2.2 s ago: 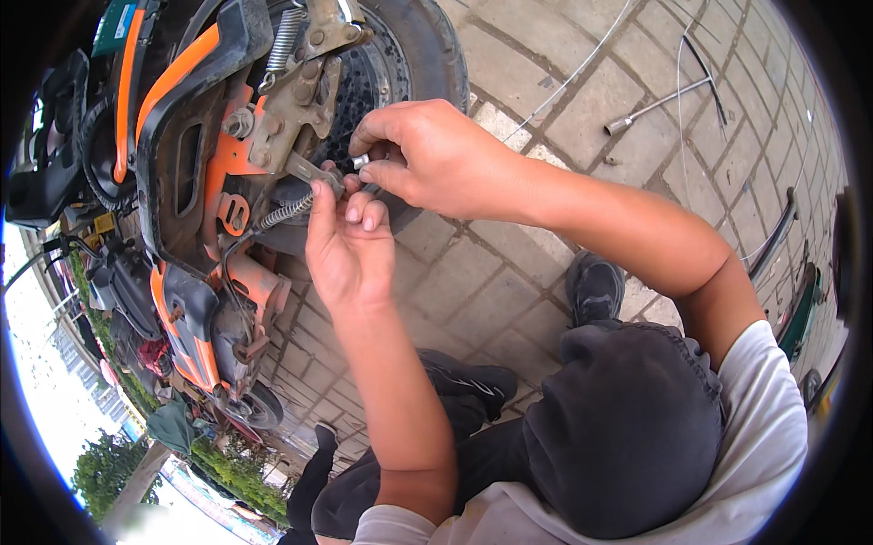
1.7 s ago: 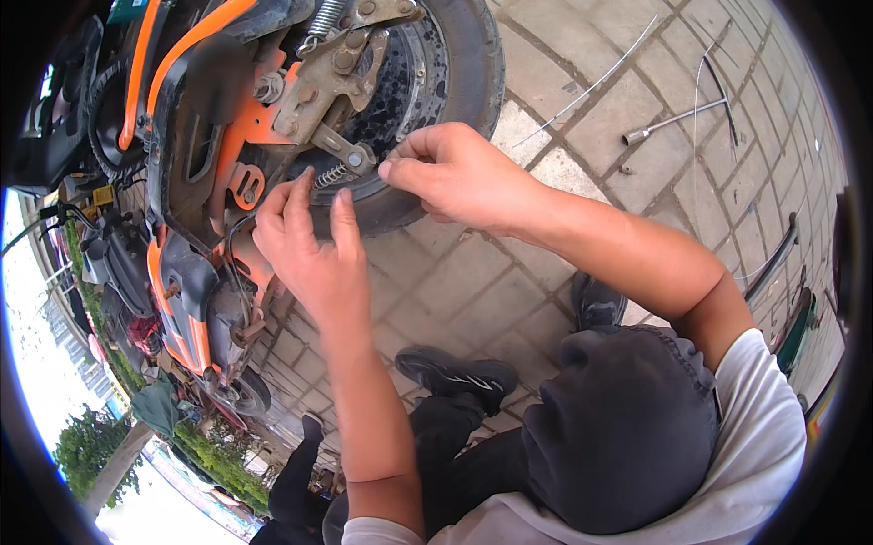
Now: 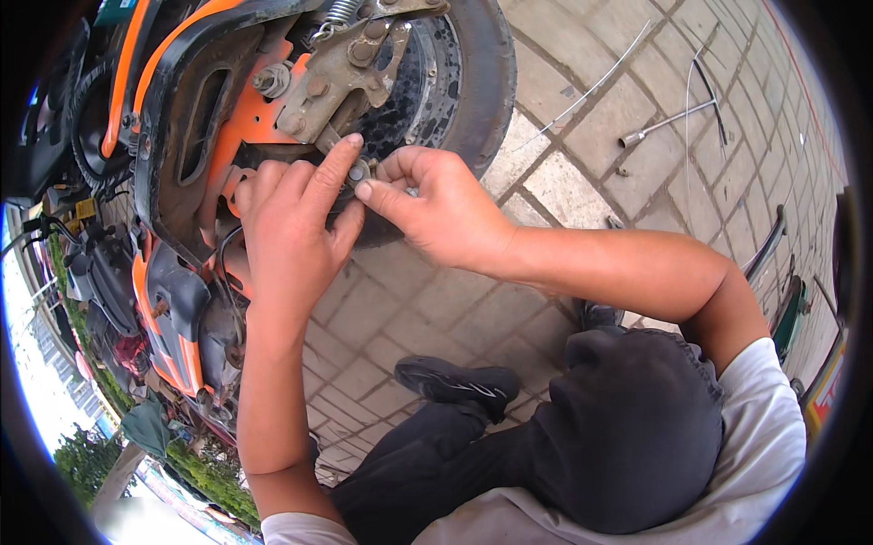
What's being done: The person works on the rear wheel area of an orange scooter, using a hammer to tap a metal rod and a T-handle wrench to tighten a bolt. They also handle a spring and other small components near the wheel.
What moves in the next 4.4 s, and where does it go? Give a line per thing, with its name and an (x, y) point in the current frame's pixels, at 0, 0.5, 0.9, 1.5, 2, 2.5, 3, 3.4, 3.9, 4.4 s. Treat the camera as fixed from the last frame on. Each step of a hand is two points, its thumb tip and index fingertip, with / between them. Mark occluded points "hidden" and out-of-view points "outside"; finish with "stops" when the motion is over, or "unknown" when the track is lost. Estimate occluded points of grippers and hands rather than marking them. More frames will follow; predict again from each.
small silver adjusting nut: hidden hidden hidden hidden (414, 182) (412, 181) (416, 156) (392, 156) (379, 163) (376, 162)
metal brake lever arm: (341, 153) (364, 158) (362, 154) (346, 151) (347, 151) (337, 143) (356, 164) stops
left hand: (355, 202)/(356, 142) (369, 190)/(354, 139) (368, 186)/(361, 138) (331, 194)/(318, 175) (336, 194)/(328, 169) (358, 193)/(360, 148) (367, 191)/(360, 147) stops
right hand: (363, 191)/(383, 198) (437, 174)/(423, 166) (371, 171)/(394, 182) (361, 181)/(381, 195) (362, 184)/(381, 193) (360, 185)/(380, 189) (418, 162)/(412, 145) (407, 163)/(402, 141) (398, 164)/(392, 140) (386, 157)/(406, 157)

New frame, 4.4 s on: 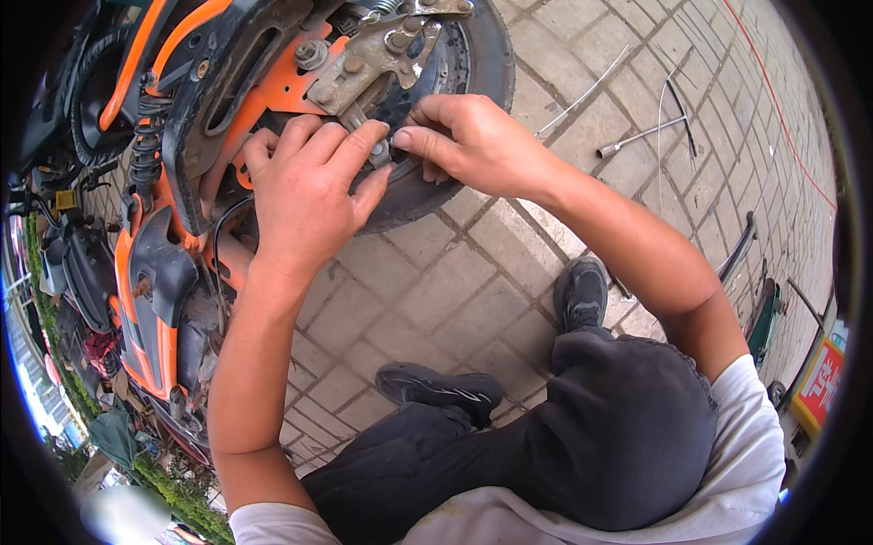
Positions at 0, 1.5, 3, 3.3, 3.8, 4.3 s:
T-handle socket wrench: (645, 134) (645, 134) (657, 125) (733, 132) (648, 86) (552, 99)
left hand: (375, 174)/(375, 127) (450, 220)/(439, 154) (516, 197)/(511, 218) (543, 197)/(535, 208) (592, 180)/(578, 165) (514, 98)/(517, 82)
right hand: (399, 140)/(414, 145) (540, 169)/(496, 139) (647, 118)/(645, 130) (739, 117)/(722, 109) (682, 72)/(663, 64) (638, 77)/(618, 61)

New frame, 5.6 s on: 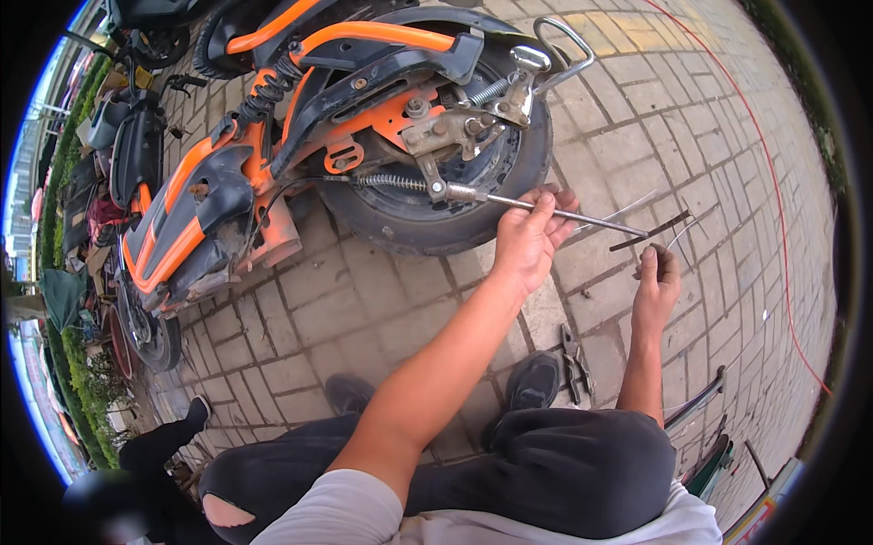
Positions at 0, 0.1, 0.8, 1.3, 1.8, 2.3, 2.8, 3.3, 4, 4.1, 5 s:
T-handle socket wrench: (557, 214) (559, 214) (560, 197) (556, 196) (572, 196) (554, 199) (560, 211) (559, 194) (546, 208) (545, 210) (533, 211)
left hand: (550, 193)/(556, 189) (549, 192)/(557, 189) (634, 230)/(634, 230) (624, 229)/(623, 231) (641, 245)/(628, 239) (639, 232)/(624, 228) (649, 248)/(630, 242) (652, 217)/(636, 212) (629, 240)/(618, 232) (627, 242)/(615, 235) (619, 242)/(603, 234)
right hand: (638, 245)/(636, 242) (660, 234)/(653, 222) (658, 227)/(647, 214) (644, 234)/(636, 218) (654, 195)/(646, 181) (659, 231)/(642, 220) (684, 199)/(676, 188) (663, 259)/(647, 270) (649, 230)/(650, 203) (648, 228)/(639, 232) (640, 239)/(641, 224)

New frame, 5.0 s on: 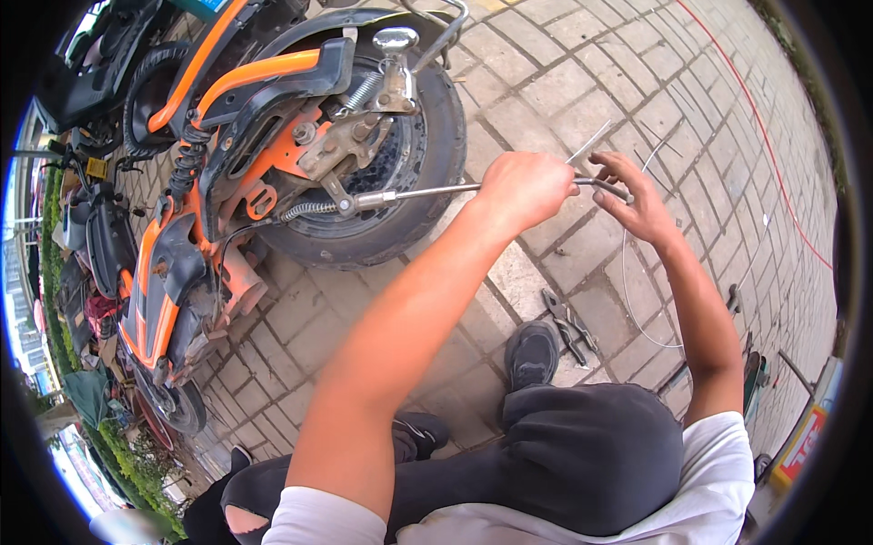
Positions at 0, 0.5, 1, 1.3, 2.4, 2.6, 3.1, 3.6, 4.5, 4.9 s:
left hand: (571, 194)/(553, 190) (568, 193)/(546, 188) (564, 193)/(541, 189) (562, 191)/(537, 188) (562, 203)/(535, 197) (558, 202)/(531, 196) (558, 203)/(529, 197) (557, 196)/(529, 189) (553, 198)/(522, 193) (552, 200)/(521, 197)
right hand: (595, 184)/(594, 167) (596, 182)/(590, 172) (596, 166)/(590, 195) (597, 171)/(591, 180) (595, 172)/(597, 198) (593, 189)/(590, 185) (595, 174)/(588, 187) (591, 188)/(587, 181) (592, 172)/(588, 182) (595, 171)/(589, 188)

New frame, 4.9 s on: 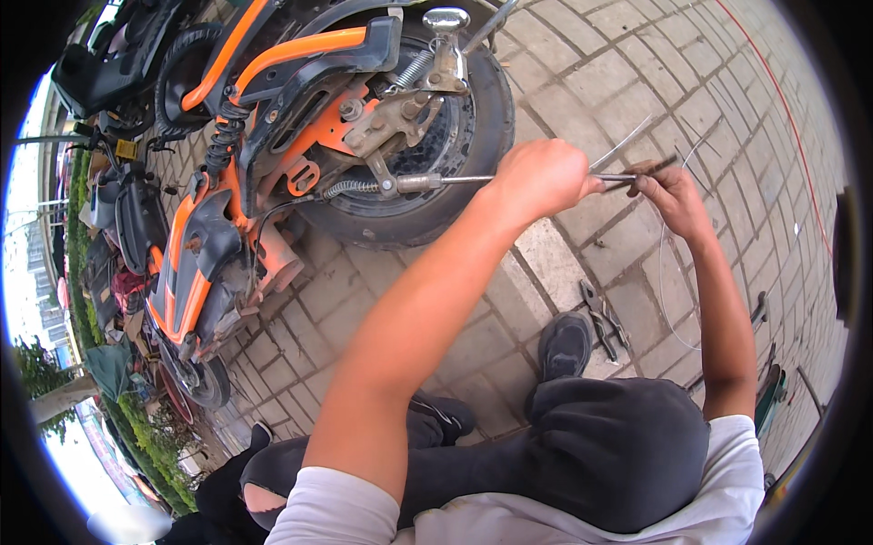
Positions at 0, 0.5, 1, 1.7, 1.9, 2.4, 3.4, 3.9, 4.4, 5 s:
T-handle socket wrench: (507, 178) (507, 181) (509, 179) (509, 174) (504, 174) (505, 176) (520, 175) (517, 174) (522, 179) (525, 193)
left hand: (596, 190)/(565, 185) (599, 198)/(563, 190) (598, 196)/(562, 188) (593, 195)/(558, 182) (586, 196)/(553, 182) (585, 201)/(551, 187) (312, 254)/(328, 258) (311, 216)/(327, 209) (545, 216)/(558, 209) (563, 166)/(589, 188)
right hand: (638, 163)/(631, 180) (638, 163)/(637, 201) (641, 172)/(641, 196) (639, 162)/(634, 195) (634, 170)/(632, 176) (637, 172)/(636, 181) (638, 159)/(620, 177) (630, 187)/(628, 165) (630, 169)/(614, 174) (646, 178)/(647, 219)

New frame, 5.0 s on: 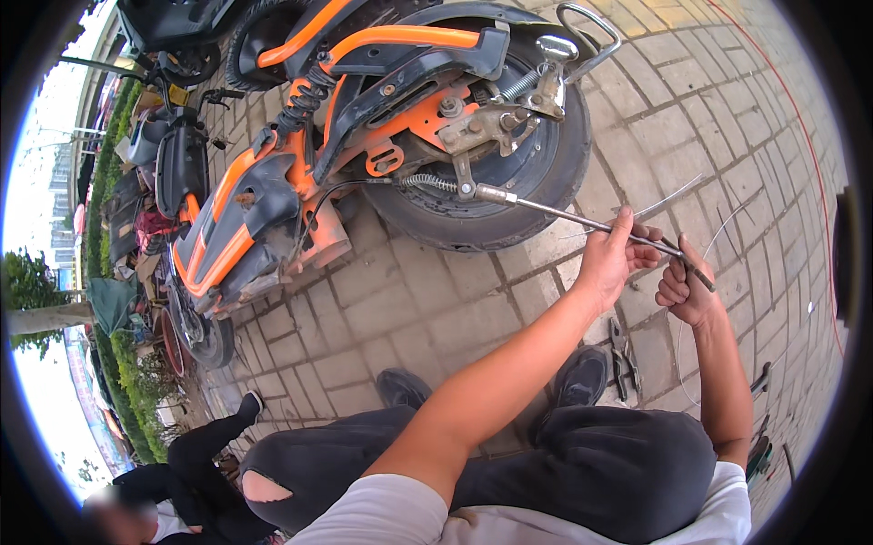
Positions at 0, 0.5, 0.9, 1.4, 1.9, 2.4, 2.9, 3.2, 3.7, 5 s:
left hand: (626, 205)/(644, 230) (624, 205)/(642, 234) (620, 197)/(641, 224) (616, 203)/(637, 231) (613, 203)/(634, 231) (604, 204)/(625, 223) (599, 199)/(622, 218) (597, 199)/(622, 219) (595, 197)/(621, 215) (588, 190)/(617, 211)
right hand: (691, 231)/(685, 269) (688, 265)/(683, 240) (693, 234)/(693, 269) (689, 237)/(681, 271) (685, 250)/(678, 264) (679, 245)/(679, 278) (679, 236)/(677, 270) (685, 241)/(675, 260) (684, 232)/(675, 268) (679, 240)/(675, 240)

